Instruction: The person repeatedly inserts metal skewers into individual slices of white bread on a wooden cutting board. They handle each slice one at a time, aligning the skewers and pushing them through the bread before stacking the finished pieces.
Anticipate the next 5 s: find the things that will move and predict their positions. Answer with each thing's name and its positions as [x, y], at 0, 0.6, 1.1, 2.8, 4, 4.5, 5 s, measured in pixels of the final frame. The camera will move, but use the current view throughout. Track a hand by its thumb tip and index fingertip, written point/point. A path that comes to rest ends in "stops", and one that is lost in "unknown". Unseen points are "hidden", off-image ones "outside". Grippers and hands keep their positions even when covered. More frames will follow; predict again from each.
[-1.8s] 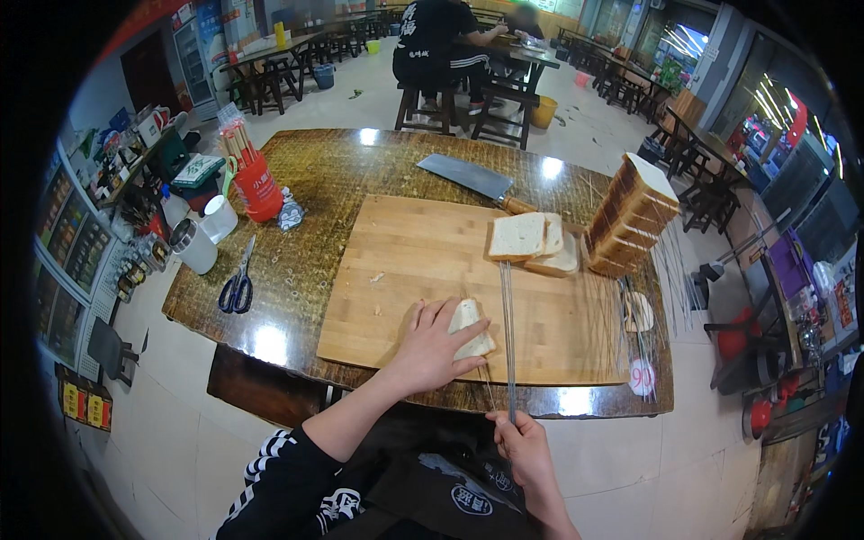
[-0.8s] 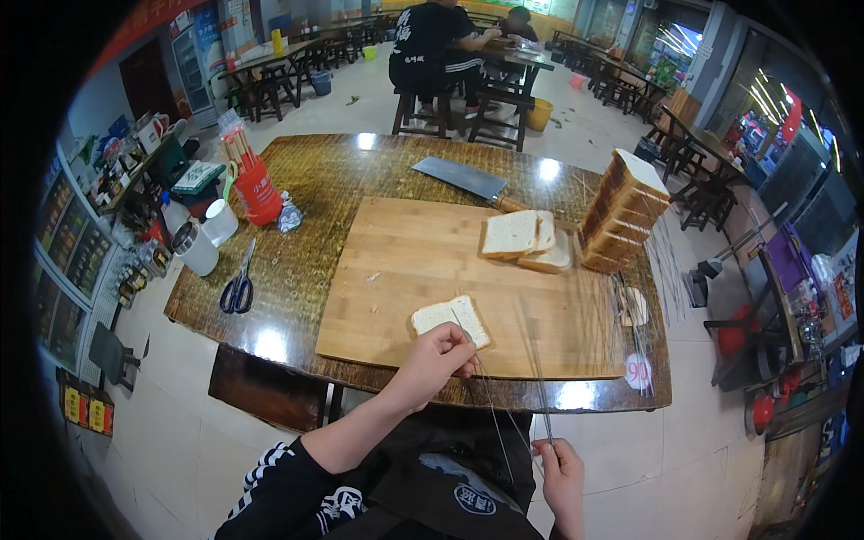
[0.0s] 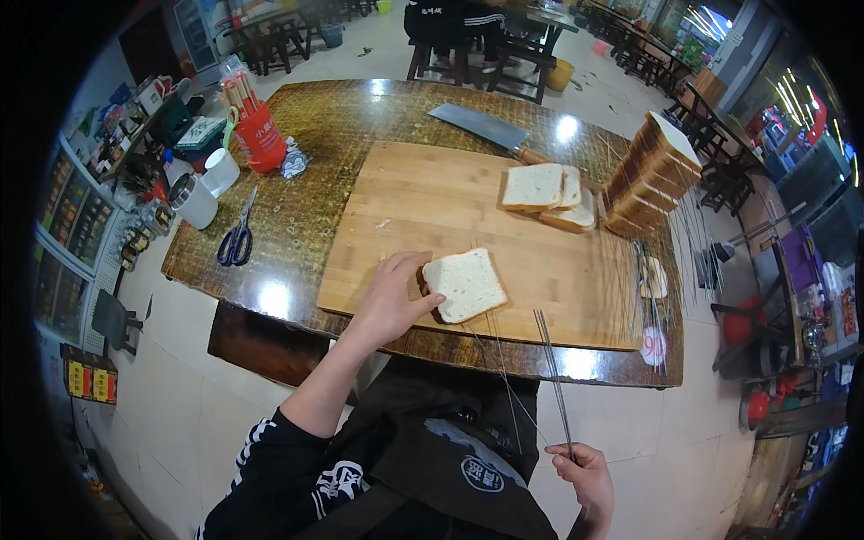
white bread slice: [464, 285] [465, 284] [465, 281] [580, 180] [680, 137] stops
white bread slice: [533, 186] [533, 186] [533, 186] [533, 186] [554, 188] [521, 196] [458, 276]
bunch of metal skewers: [555, 385] [550, 378] [530, 343] [609, 288] [654, 307] [588, 339] [550, 352]
left hand: [437, 298]/[426, 255] [441, 305]/[428, 257] [440, 301]/[429, 255] [403, 271]/[399, 249] [545, 227]/[563, 167] [533, 238]/[525, 165] [440, 298]/[434, 245]
right hand: [552, 460]/[547, 451] [546, 454]/[542, 445] [523, 422]/[521, 414] [611, 358]/[626, 339] [646, 378]/[640, 374] [562, 421]/[551, 417] [527, 427]/[520, 424]

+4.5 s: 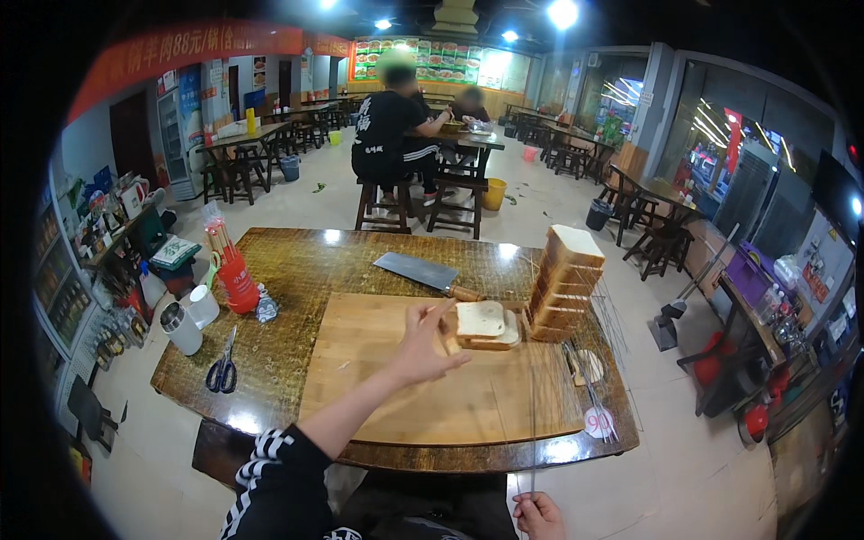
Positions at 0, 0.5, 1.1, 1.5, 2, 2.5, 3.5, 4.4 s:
white bread slice: [443, 332] [404, 402] stops
bunch of metal skewers: [532, 432] [501, 451] [487, 475] [485, 474] [472, 461] [456, 429] [485, 434] [487, 474]
left hand: [464, 361]/[448, 303] [395, 422]/[384, 379] [422, 411]/[413, 375] [422, 411]/[409, 375] [422, 412]/[409, 372] [422, 416]/[404, 366] [418, 413]/[415, 418] [387, 420]/[373, 387]
right hand: [525, 504]/[515, 503] [494, 516]/[488, 515] outside/[480, 536] outside/[477, 536] [474, 526]/[466, 518] [458, 494]/[450, 486] [496, 502]/[488, 500] [506, 536]/[502, 529]

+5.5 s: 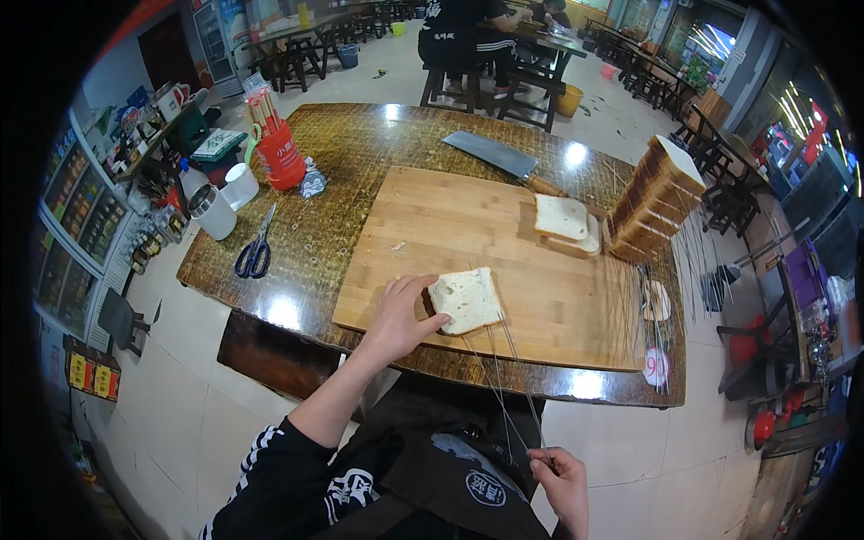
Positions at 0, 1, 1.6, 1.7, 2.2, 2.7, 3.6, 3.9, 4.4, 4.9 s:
bunch of metal skewers: [522, 383] [498, 346] [504, 355] [503, 349] [494, 332] [533, 343] [532, 377] [527, 361] [522, 342] [494, 369]
left hand: [442, 319]/[431, 278] [454, 332]/[451, 285] [458, 338]/[469, 301] [459, 338]/[468, 301] [460, 338]/[467, 299] [478, 326]/[482, 282] [493, 325]/[497, 284] [492, 325]/[497, 284] unknown
right hand: [531, 462]/[529, 454] [515, 422]/[512, 416] [522, 438]/[519, 433] [520, 431]/[516, 426] [506, 410]/[502, 404] [517, 417]/[514, 413] [511, 458]/[507, 452] [509, 442]/[506, 434] [503, 418]/[500, 411] [498, 425]/[514, 402]

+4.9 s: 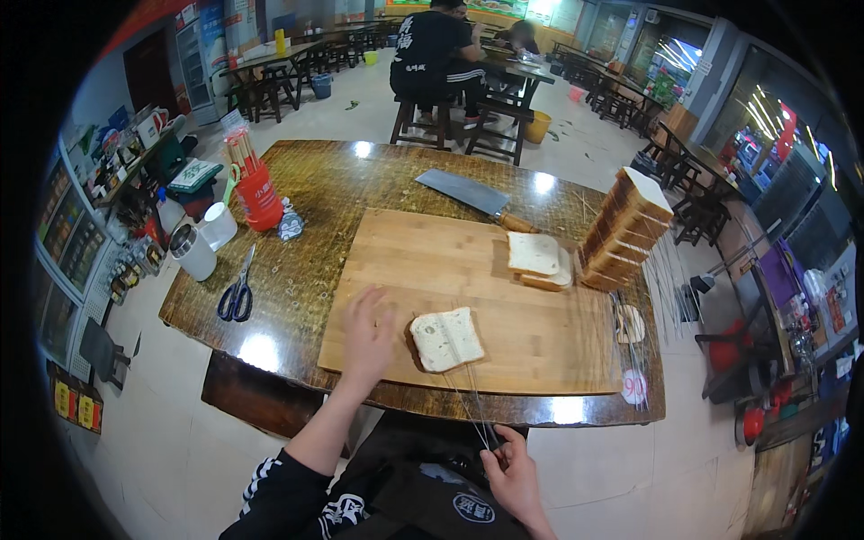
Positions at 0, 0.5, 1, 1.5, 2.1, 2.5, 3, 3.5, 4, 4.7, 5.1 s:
white bread slice: [445, 339] [582, 227] [650, 183] stops
white bread slice: [533, 254] [533, 254] [533, 254] [533, 254] [536, 260] [467, 307] [449, 330] [456, 330] stops
bunch of metal skewers: [477, 402] [616, 323] [678, 232] [736, 297] [546, 443] [510, 422] [503, 435] [508, 414] [508, 415] [508, 407] [515, 397]
left hand: [395, 316]/[388, 290] [375, 323]/[376, 315] [378, 327]/[380, 319] [506, 299]/[515, 260] [517, 283]/[544, 235] [466, 320]/[456, 262] [438, 361]/[436, 301] [454, 335]/[448, 291] [459, 337]/[453, 296] stops
right hand: [485, 455]/[498, 432] [609, 386]/[618, 366] [686, 270]/[686, 265] [712, 355]/[703, 350] [546, 476]/[541, 467] [507, 455]/[501, 447] [504, 464]/[497, 456] [505, 485]/[498, 474] [503, 486]/[496, 475] [505, 481]/[496, 471] [508, 472]/[499, 464]

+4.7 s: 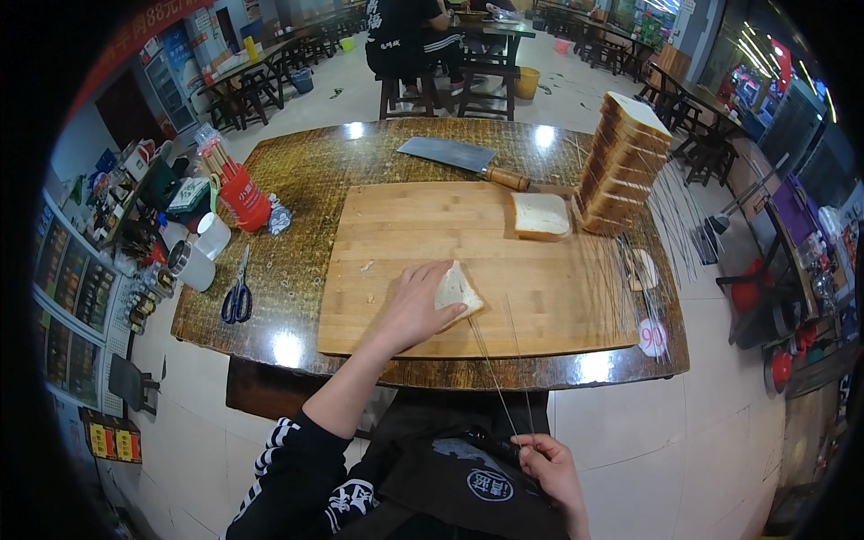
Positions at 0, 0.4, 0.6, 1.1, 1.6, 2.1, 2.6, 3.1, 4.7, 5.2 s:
bunch of metal skewers: [520, 371] [525, 360] [520, 346] [509, 331] [531, 359] [518, 330] [505, 316] [510, 328] [500, 391] [495, 387]
left hand: [460, 307]/[446, 262] [460, 308]/[446, 261] [459, 309]/[445, 262] [467, 321]/[461, 269] [469, 326]/[476, 289] [471, 327]/[478, 289] [471, 327]/[476, 289] [470, 323]/[474, 285] [425, 314]/[413, 283] [426, 315]/[412, 282]
right hand: [522, 450]/[513, 440] [524, 441]/[515, 433] [518, 423]/[510, 415] [508, 407]/[500, 397] [523, 443]/[513, 435] [510, 409]/[498, 404] [498, 389]/[491, 383] [508, 406]/[503, 399] [544, 458]/[539, 439] [540, 449]/[534, 432]

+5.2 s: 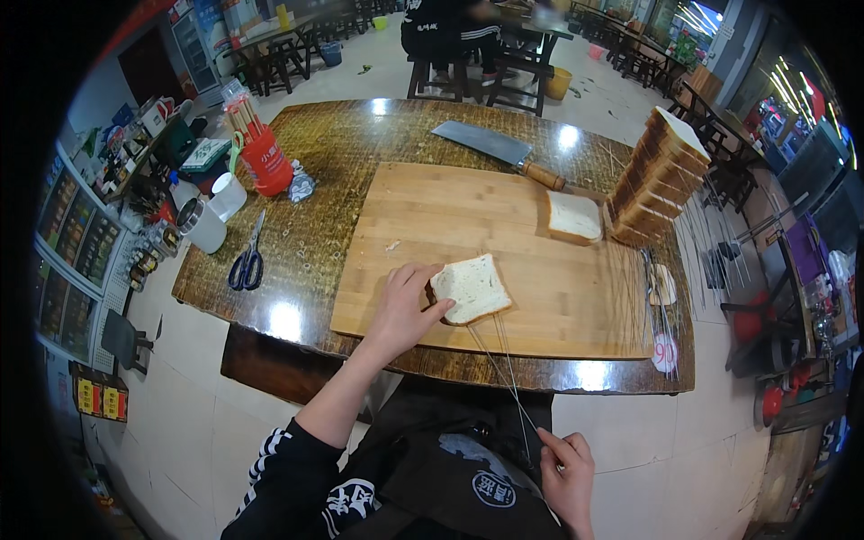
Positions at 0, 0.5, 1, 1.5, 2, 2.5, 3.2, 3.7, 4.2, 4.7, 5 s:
white bread slice: [471, 289] [471, 289] [472, 289] [471, 288] [552, 213] [684, 125] stops
white bread slice: [575, 216] [575, 216] [575, 216] [575, 216] [575, 216] [575, 216] [575, 216] [573, 216] [574, 210] [470, 263] [463, 264]
bunch of metal skewers: [508, 385] [495, 364] [489, 354] [488, 352] [601, 304] [720, 184] hidden hidden hidden hidden hidden
bunch of metal skewers: [659, 310] [659, 310] [659, 310] [659, 310] [659, 310] [659, 310] [659, 310] [659, 310] [647, 424] [663, 321] [653, 290]
left hand: [447, 304]/[437, 268] [447, 305]/[436, 265] [449, 306]/[438, 263] [449, 304]/[431, 257] [415, 287]/[406, 259] [418, 289]/[417, 267] [424, 287]/[424, 266] [568, 246]/[577, 210] [576, 242]/[581, 177] [454, 290]/[435, 233] [431, 300]/[419, 254]
right hand: [546, 451]/[543, 434] [527, 423]/[522, 405] [517, 399]/[512, 382] [512, 391]/[514, 362] [604, 369]/[616, 334] [725, 215]/[729, 199] [688, 306]/[692, 306] [677, 326]/[678, 328] [606, 469]/[599, 463] [667, 364]/[666, 366] [655, 315]/[662, 318]

